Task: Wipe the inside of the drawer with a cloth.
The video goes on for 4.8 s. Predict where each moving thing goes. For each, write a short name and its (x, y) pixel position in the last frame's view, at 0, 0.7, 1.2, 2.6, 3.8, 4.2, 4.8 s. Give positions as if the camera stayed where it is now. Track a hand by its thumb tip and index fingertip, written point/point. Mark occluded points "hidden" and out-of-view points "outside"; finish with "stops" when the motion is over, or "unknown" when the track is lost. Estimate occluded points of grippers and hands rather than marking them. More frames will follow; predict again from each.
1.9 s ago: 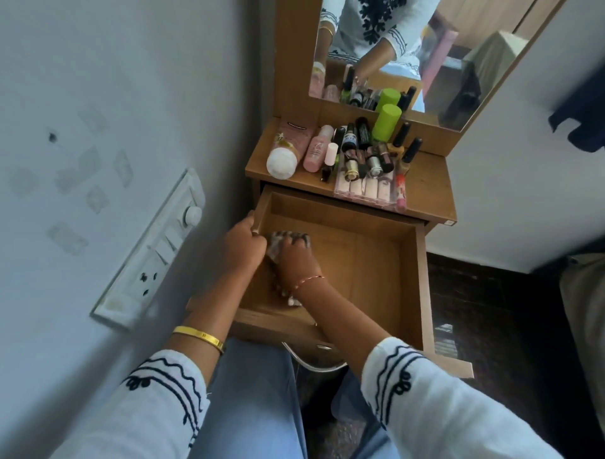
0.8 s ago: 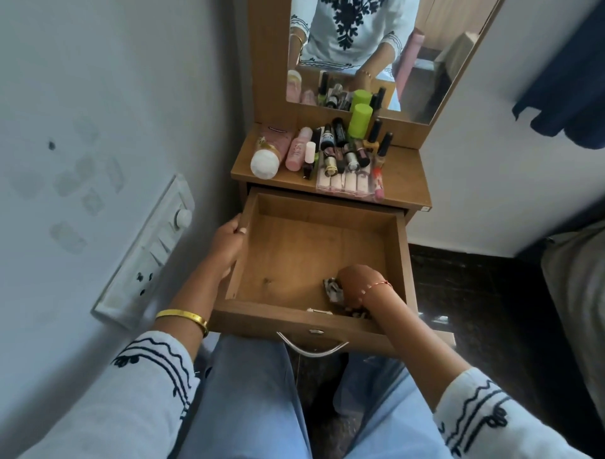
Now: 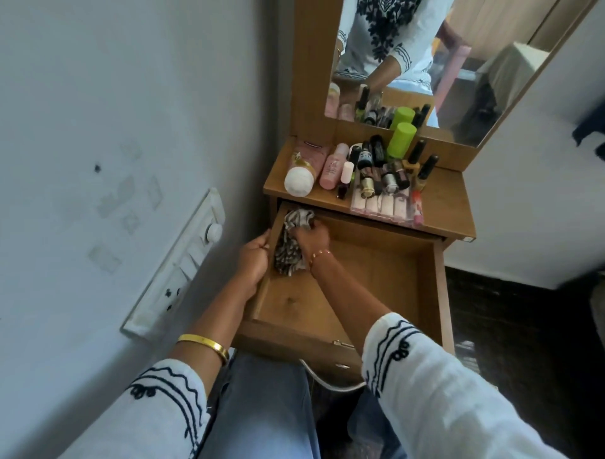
checked cloth: (291, 242) (297, 308) (343, 278) (329, 287) (320, 278) (334, 274) (318, 268)
left hand: (268, 241)/(271, 227) (264, 249)/(266, 232) (312, 248)/(315, 268) (337, 284)/(328, 265) (320, 259)/(313, 250) (324, 270)/(318, 256) (315, 262)/(311, 259)
right hand: (288, 228)/(298, 221) (292, 307)/(282, 305) (369, 249)/(336, 253) (339, 264)/(346, 260) (324, 274)/(328, 266) (337, 266)/(340, 260) (330, 296)/(316, 272)

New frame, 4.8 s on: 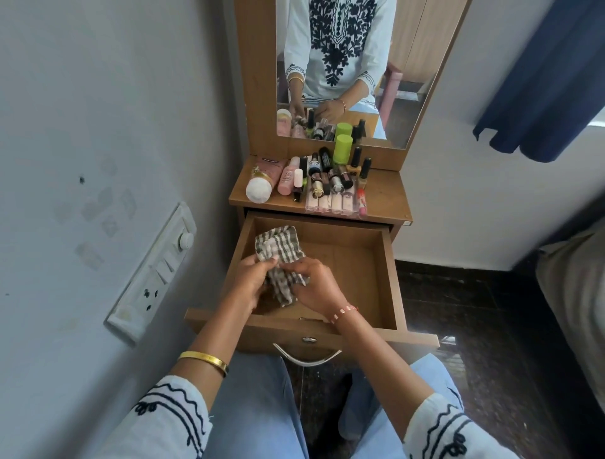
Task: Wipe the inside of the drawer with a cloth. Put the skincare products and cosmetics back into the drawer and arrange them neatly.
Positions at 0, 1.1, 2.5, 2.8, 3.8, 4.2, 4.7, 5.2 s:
checked cloth: (282, 259) (303, 276) (391, 188) (390, 183) (391, 191) stops
pink Vaseline lotion tube: (264, 180) (264, 180) (264, 180) (264, 180) (264, 180) (264, 180) (267, 170) (250, 166)
left hand: (280, 256)/(278, 255) (301, 258)/(303, 260) (388, 199)/(391, 174) (391, 214)/(392, 189) (358, 192)/(368, 170) (293, 172)/(297, 152) (274, 179)/(268, 163) (253, 184)/(236, 174)
right hand: (295, 283)/(281, 264) (302, 243)/(307, 234) (402, 187)/(403, 183) (397, 202)/(394, 191) (380, 183)/(375, 172) (330, 163)/(324, 152) (297, 161)/(289, 150) (284, 173)/(276, 170)

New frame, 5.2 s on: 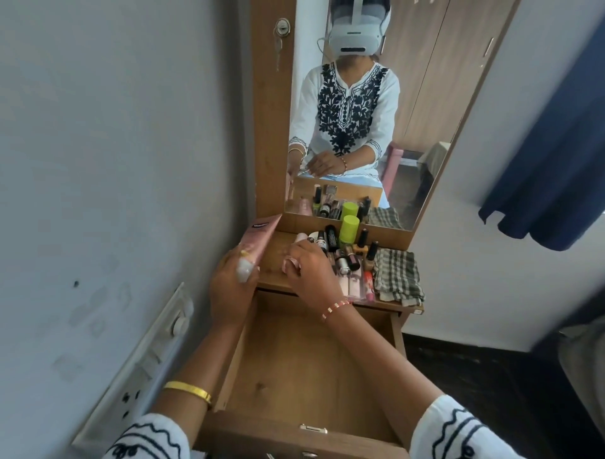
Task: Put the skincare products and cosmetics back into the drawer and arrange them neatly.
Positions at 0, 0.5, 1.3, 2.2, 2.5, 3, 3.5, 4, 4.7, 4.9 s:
pink Vaseline lotion tube: (255, 245) (266, 296) (298, 387) (292, 411) (292, 412) (288, 412) stops
left hand: (257, 266)/(240, 254) (259, 334)/(241, 295) (257, 402)/(272, 361) (263, 405)/(274, 382) (263, 399)/(273, 381) (273, 375)/(278, 364) (280, 288)/(285, 282) (288, 257)/(280, 246) (296, 254)/(287, 257) (286, 248)/(274, 251)
right hand: (289, 260)/(281, 254) (307, 262)/(316, 256) (327, 380)/(331, 379) (325, 413)/(320, 388) (325, 412)/(316, 388) (316, 400)/(314, 383) (302, 283)/(298, 283) (329, 251)/(323, 244) (335, 246)/(328, 239) (346, 225)/(339, 222)

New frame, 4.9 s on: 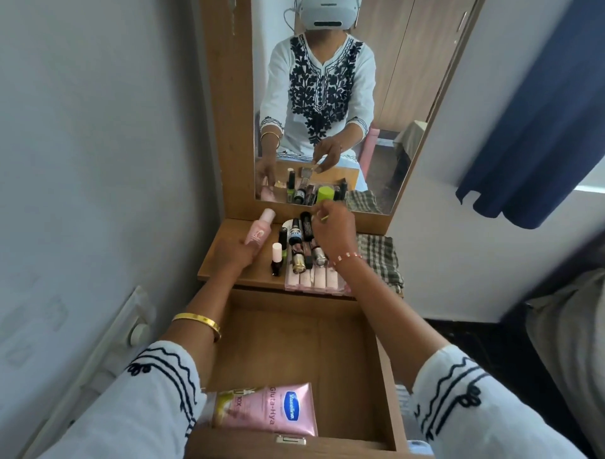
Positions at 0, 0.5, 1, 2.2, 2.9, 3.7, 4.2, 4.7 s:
small pink bottle: (259, 230) (261, 209) (261, 204) (297, 363) (297, 375) (331, 430) (343, 436) (343, 436)
lime green bottle: (323, 215) (321, 217) (323, 205) (353, 360) (359, 361) (359, 361) (359, 361) (353, 369)
left hand: (258, 239)/(246, 243) (259, 226)/(254, 225) (260, 225)/(253, 219) (286, 380)/(281, 369) (294, 397)/(288, 385) (305, 392)/(308, 377) (313, 410)/(316, 404) (311, 408)/(316, 401)
right hand: (320, 213)/(313, 209) (329, 213)/(320, 199) (336, 207)/(329, 187) (362, 355)/(355, 331) (299, 371)/(308, 359) (345, 419)/(336, 409) (345, 399)/(342, 390) (364, 369)/(352, 337)

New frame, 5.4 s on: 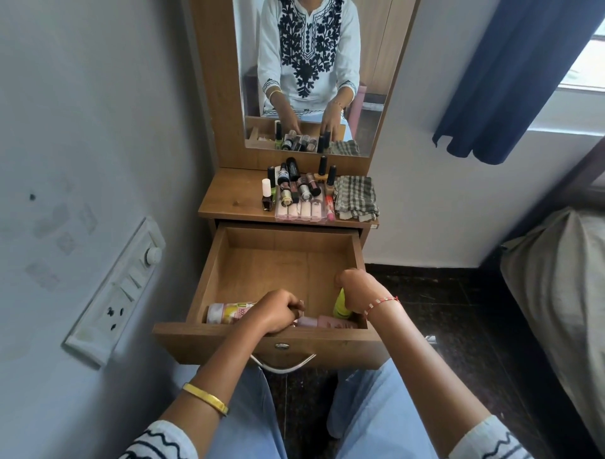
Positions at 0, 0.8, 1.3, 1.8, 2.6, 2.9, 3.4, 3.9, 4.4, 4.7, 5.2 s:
dark nail polish with white cap: (267, 194) (267, 194) (267, 189) (263, 194) (240, 252) (245, 273) (235, 258) (232, 242) (228, 260) (232, 267) (226, 261)
green nail polish with black cap: (271, 180) (271, 180) (271, 180) (271, 184) (264, 248) (270, 273) (266, 269) (255, 249) (239, 246) (232, 247) (227, 243)
left hand: (299, 307)/(306, 303) (276, 235)/(281, 233) (266, 189)/(259, 180) (262, 188)/(261, 186) (235, 251)/(239, 239) (246, 272)/(249, 262) (236, 260)/(234, 248) (232, 247)/(231, 239) (228, 255)/(226, 249) (230, 260)/(229, 255) (221, 250)/(222, 247)
right hand: (345, 300)/(339, 282) (298, 234)/(299, 230) (286, 164)/(279, 156) (274, 174)/(266, 172) (263, 239)/(259, 231) (270, 265)/(268, 258) (268, 261)/(266, 256) (261, 244)/(256, 234) (243, 240)/(238, 231) (234, 239)/(229, 230) (230, 240)/(225, 231)

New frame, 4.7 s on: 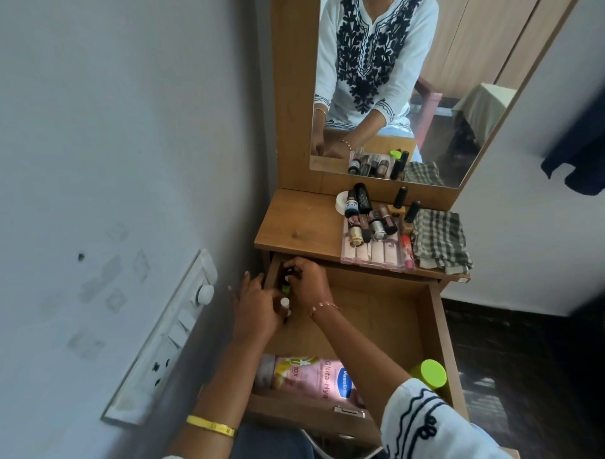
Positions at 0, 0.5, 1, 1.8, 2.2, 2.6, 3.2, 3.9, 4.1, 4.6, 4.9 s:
dark nail polish with white cap: (285, 308) (279, 299) (278, 296) (287, 297) (279, 295) (275, 296) stops
beige nail polish with black cap: (410, 217) (410, 217) (410, 217) (410, 217) (410, 217) (410, 217) (410, 217) (414, 215) (419, 191) (381, 188) (359, 206)
left hand: (283, 301)/(282, 293) (274, 287)/(275, 282) (277, 292)/(277, 283) (279, 294)/(280, 281) (274, 293)/(274, 281) (276, 295)/(276, 275) (338, 251)/(336, 232) (375, 234)/(379, 213) (385, 223)/(388, 205) (394, 197)/(392, 185) (375, 207)/(368, 199)
right hand: (290, 276)/(284, 264) (285, 276)/(280, 265) (292, 278)/(285, 266) (301, 307)/(295, 295) (298, 308)/(292, 299) (297, 305)/(293, 297) (363, 238)/(357, 231) (423, 207)/(420, 203) (431, 186)/(426, 174) (397, 168)/(392, 166) (416, 190)/(401, 176)

